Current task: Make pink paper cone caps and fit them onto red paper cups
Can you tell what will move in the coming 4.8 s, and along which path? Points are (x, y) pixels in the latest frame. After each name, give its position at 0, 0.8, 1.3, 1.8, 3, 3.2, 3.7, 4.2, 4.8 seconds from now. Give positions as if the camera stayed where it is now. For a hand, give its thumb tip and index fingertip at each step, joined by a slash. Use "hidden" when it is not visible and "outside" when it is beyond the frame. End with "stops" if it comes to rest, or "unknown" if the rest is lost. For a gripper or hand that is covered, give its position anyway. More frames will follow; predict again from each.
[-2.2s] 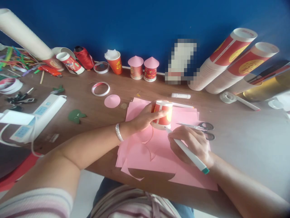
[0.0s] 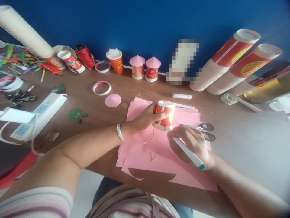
left hand: (171, 113)/(171, 108) (171, 113)/(171, 107) (170, 112)/(169, 107) (172, 114)/(169, 111) (173, 114)/(169, 115) (172, 114)/(169, 114) (173, 114)/(173, 113) (172, 113)/(172, 109) (171, 113)/(170, 107)

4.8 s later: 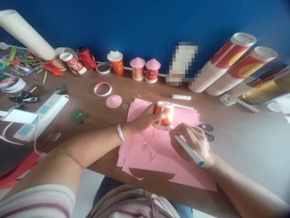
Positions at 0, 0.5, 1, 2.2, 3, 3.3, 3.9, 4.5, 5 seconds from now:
white marker with green end: (187, 148) (187, 148) (187, 149) (191, 151) (187, 155) (189, 150) (187, 148) (189, 150) (187, 149)
left hand: (171, 113)/(170, 108) (172, 113)/(169, 113) (172, 112)/(169, 114) unknown
right hand: (175, 133)/(172, 137) (176, 132)/(173, 137) (175, 133)/(172, 137) (175, 136)/(173, 142) (173, 139)/(169, 146) (174, 134)/(171, 139) stops

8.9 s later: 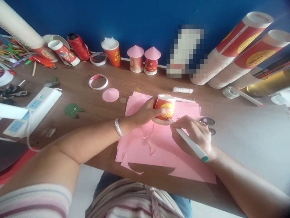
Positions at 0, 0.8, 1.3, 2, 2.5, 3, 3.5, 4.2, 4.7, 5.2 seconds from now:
white marker with green end: (190, 142) (189, 143) (190, 143) (189, 144) (188, 144) (192, 149) (188, 150) (191, 146) (189, 145) (188, 147)
left hand: (172, 109)/(168, 102) (172, 109)/(170, 102) (172, 108)/(169, 101) (171, 107)/(169, 101) (171, 107)/(169, 101) (171, 108)/(169, 100) (166, 103)/(169, 95) (171, 106)/(171, 99) stops
right hand: (177, 125)/(173, 129) (175, 127)/(172, 132) (178, 126)/(174, 132) (176, 128)/(173, 133) (175, 127)/(171, 133) (175, 131)/(172, 137) (174, 133)/(169, 141) (175, 128)/(173, 134) (175, 128)/(172, 133) (174, 131)/(171, 136)

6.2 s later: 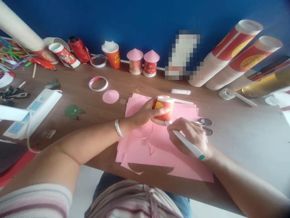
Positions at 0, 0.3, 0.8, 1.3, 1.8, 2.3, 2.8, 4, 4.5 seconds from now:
white marker with green end: (187, 143) (187, 142) (187, 143) (187, 149) (186, 145) (184, 145) (185, 143) (187, 143) (187, 143)
right hand: (173, 127)/(169, 131) (175, 127)/(171, 132) (175, 127)/(171, 133) (174, 131)/(170, 137) (173, 128)/(171, 134) (172, 129)/(169, 135) (172, 127)/(169, 132) (174, 126)/(170, 130) (176, 126)/(171, 130)

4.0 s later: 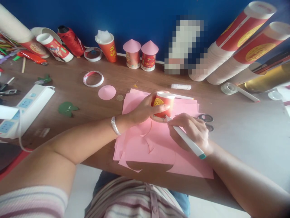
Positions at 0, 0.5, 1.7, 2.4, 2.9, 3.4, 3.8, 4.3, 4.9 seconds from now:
white marker with green end: (187, 140) (188, 140) (188, 141) (187, 143) (189, 149) (181, 147) (182, 149) (182, 148) (185, 146)
left hand: (170, 106)/(168, 100) (170, 106)/(169, 100) (169, 105)/(168, 97) (170, 104)/(168, 96) (169, 104)/(168, 95) (162, 100)/(165, 91) (166, 100)/(166, 93) stops
right hand: (174, 122)/(169, 127) (176, 123)/(170, 126) (176, 123)/(173, 129) (174, 125)/(171, 132) (173, 129)/(170, 135) (170, 131)/(166, 138) (169, 132)/(166, 139) (169, 132)/(165, 139) (172, 129)/(168, 133)

